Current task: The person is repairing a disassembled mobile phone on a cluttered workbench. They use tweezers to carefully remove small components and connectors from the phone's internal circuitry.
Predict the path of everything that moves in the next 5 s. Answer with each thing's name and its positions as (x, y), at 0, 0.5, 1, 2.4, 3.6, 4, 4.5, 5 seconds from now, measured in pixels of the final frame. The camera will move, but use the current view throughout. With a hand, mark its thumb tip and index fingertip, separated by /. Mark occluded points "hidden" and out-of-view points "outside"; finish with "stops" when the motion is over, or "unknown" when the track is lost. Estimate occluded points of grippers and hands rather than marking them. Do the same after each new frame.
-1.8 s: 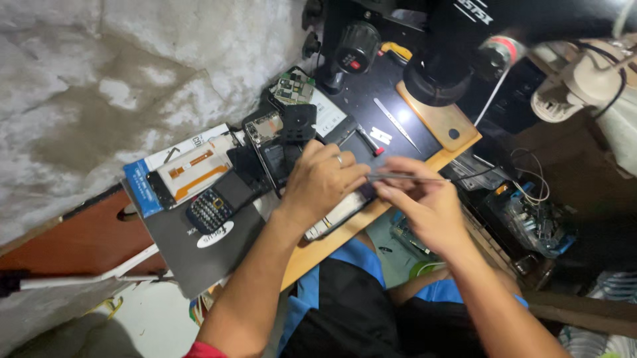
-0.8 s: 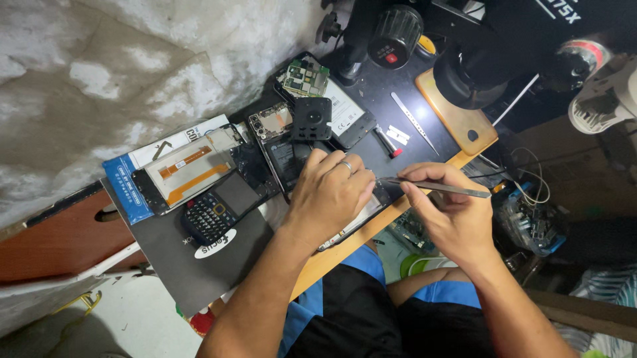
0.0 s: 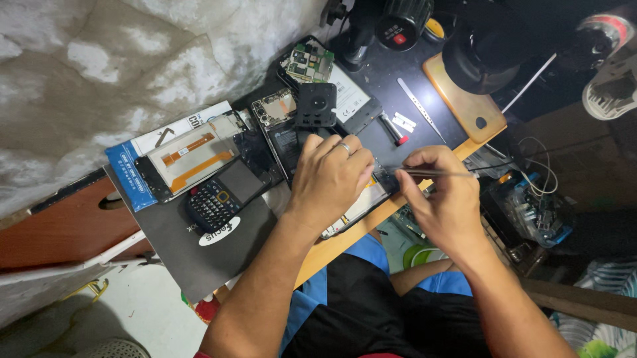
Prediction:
metal tweezers: (430, 172) (425, 175) (415, 174) (453, 171) (454, 156) (463, 159) (457, 158) (453, 155)
left hand: (372, 167)/(365, 165) (371, 181)/(367, 172) (366, 182)/(362, 173) (390, 176)/(388, 171) (385, 181)/(384, 175) stops
right hand: (399, 173)/(413, 164) (398, 179)/(412, 170) (386, 180)/(399, 171) (428, 173)/(436, 169) (422, 167)/(427, 161) (434, 162)/(440, 157) (419, 166)/(426, 161) (423, 161)/(430, 157)

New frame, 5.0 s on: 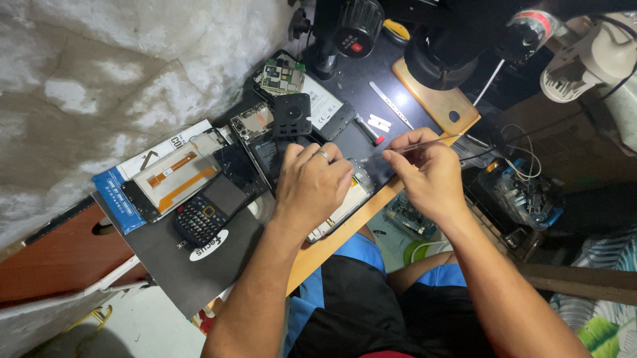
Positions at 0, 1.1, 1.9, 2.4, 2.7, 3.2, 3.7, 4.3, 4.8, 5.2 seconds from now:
metal tweezers: (412, 147) (399, 146) (408, 144) (411, 150) (436, 192) (467, 261) (472, 259) (452, 255) (436, 251) (431, 253)
left hand: (352, 172)/(348, 171) (350, 171)/(343, 174) (346, 170)/(339, 172) (345, 172)/(338, 174) (342, 168)/(335, 176) (325, 177)/(323, 176) (490, 250)/(473, 250) (566, 135)/(552, 124) (522, 202)/(507, 203) (376, 275)/(370, 264)
right hand: (386, 155)/(393, 152) (372, 156)/(380, 147) (379, 156)/(384, 150) (382, 158)/(388, 152) (400, 189)/(409, 181) (446, 253)/(446, 250) (444, 252)/(444, 246) (451, 247)/(449, 250) (412, 248)/(417, 246) (415, 245)/(415, 243)

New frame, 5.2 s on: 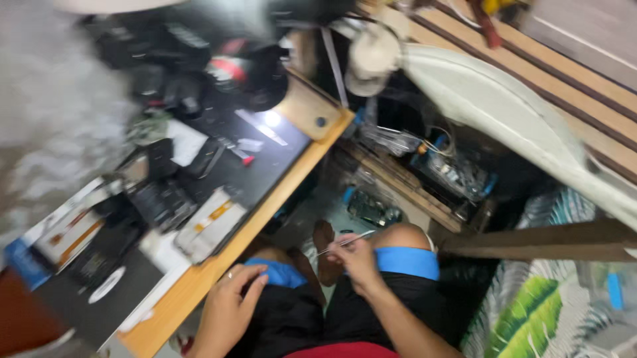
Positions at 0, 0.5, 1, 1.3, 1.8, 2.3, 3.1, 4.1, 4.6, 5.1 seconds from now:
metal tweezers: (345, 242) (303, 204) (258, 181) (240, 183) (251, 174) (275, 178) (276, 178) (278, 171) (261, 187) (272, 176)
left hand: (265, 276)/(263, 267) (201, 268)/(192, 258) (203, 247)/(196, 235) (200, 245)/(195, 234) (201, 244)/(196, 234) (202, 236)/(193, 226) (209, 222)/(204, 218) stops
right hand: (329, 237)/(330, 236) (278, 214)/(281, 203) (242, 192)/(244, 184) (228, 195)/(229, 183) (241, 187)/(244, 180) (259, 188)/(262, 183) (258, 190)/(261, 182) (263, 180)/(267, 174) (243, 201)/(248, 196) (256, 187)/(261, 181)

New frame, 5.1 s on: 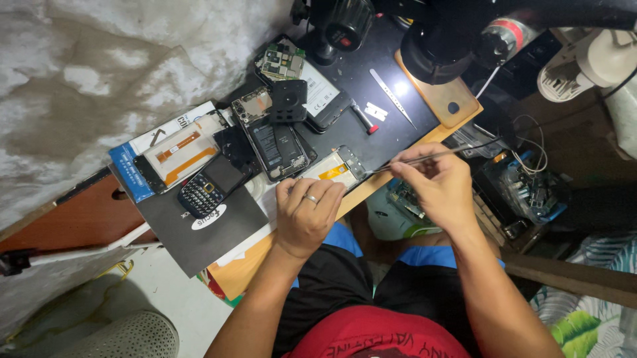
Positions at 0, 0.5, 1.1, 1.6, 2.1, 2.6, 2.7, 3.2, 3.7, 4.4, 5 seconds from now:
metal tweezers: (420, 158) (413, 178) (407, 183) (409, 186) (405, 188) (414, 182) (407, 183) (397, 184) (401, 162) (412, 179) (407, 182)
right hand: (397, 165)/(402, 159) (395, 182)/(399, 174) (388, 185)/(392, 176) (389, 187)/(395, 177) (386, 187)/(393, 178) (393, 186)/(398, 178) (386, 188)/(392, 179) (372, 192)/(378, 182) (381, 166)/(387, 157) (387, 183)/(392, 174) (383, 184)/(389, 175)

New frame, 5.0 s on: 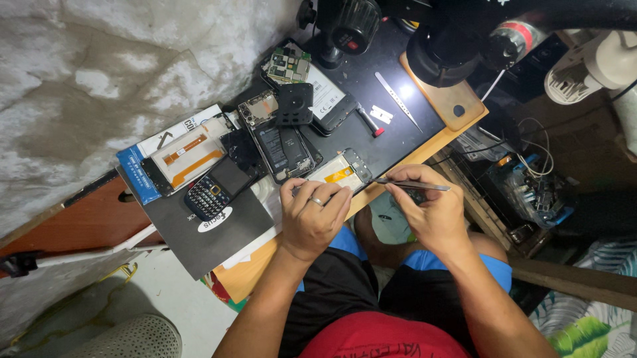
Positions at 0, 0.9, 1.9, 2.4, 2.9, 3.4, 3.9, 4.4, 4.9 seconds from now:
metal tweezers: (413, 185) (402, 185) (395, 137) (384, 133) (382, 124) (408, 152) (402, 166) (397, 167) (402, 184)
right hand: (389, 187)/(395, 178) (376, 193)/(383, 184) (376, 145)/(382, 134) (367, 142)/(371, 132) (370, 136)/(373, 128) (391, 160)/(394, 160) (381, 179)/(383, 172) (380, 179)/(381, 169) (388, 190)/(377, 187)

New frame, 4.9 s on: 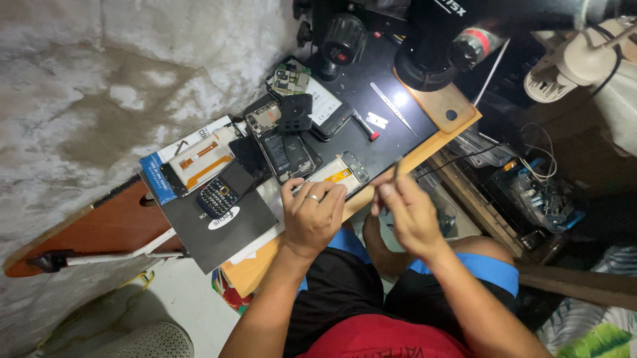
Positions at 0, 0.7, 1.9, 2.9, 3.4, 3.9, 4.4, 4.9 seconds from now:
metal tweezers: (394, 181) (423, 229) (430, 261) (409, 260) (452, 229) (491, 201) hidden hidden
left hand: (343, 192)/(344, 188) (386, 225)/(392, 233) (387, 262)/(397, 272) (373, 267)/(377, 276) (378, 247)/(387, 255) (398, 232)/(405, 239) (362, 265)/(361, 264) (347, 205)/(340, 183)
right hand: (381, 187)/(372, 185) (394, 236)/(390, 221) (404, 271)/(402, 266) (383, 273)/(380, 271) (393, 249)/(392, 251) (469, 185)/(466, 186) (551, 112)/(558, 119) (470, 190)/(470, 199)

